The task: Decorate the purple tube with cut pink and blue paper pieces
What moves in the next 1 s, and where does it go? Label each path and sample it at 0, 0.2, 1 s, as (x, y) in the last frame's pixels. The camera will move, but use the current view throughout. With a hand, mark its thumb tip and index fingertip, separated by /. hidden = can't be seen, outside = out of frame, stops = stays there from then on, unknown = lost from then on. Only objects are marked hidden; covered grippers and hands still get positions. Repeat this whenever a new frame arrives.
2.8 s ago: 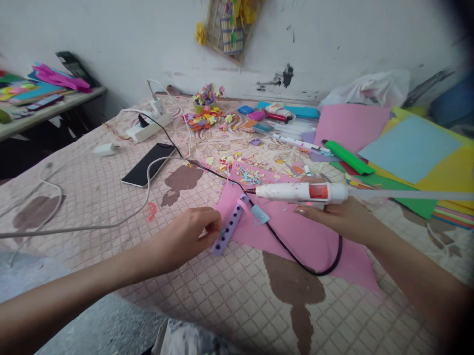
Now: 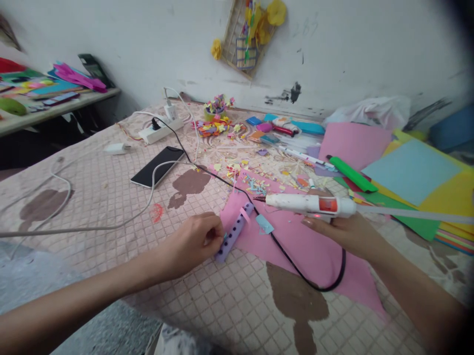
white hot glue gun: (315, 204) (315, 204) (314, 190)
left hand: (218, 238)/(220, 243) (218, 240)/(220, 244) (205, 229)/(206, 232)
right hand: (302, 218)/(309, 220) (302, 218)/(311, 218) (303, 204)/(299, 205)

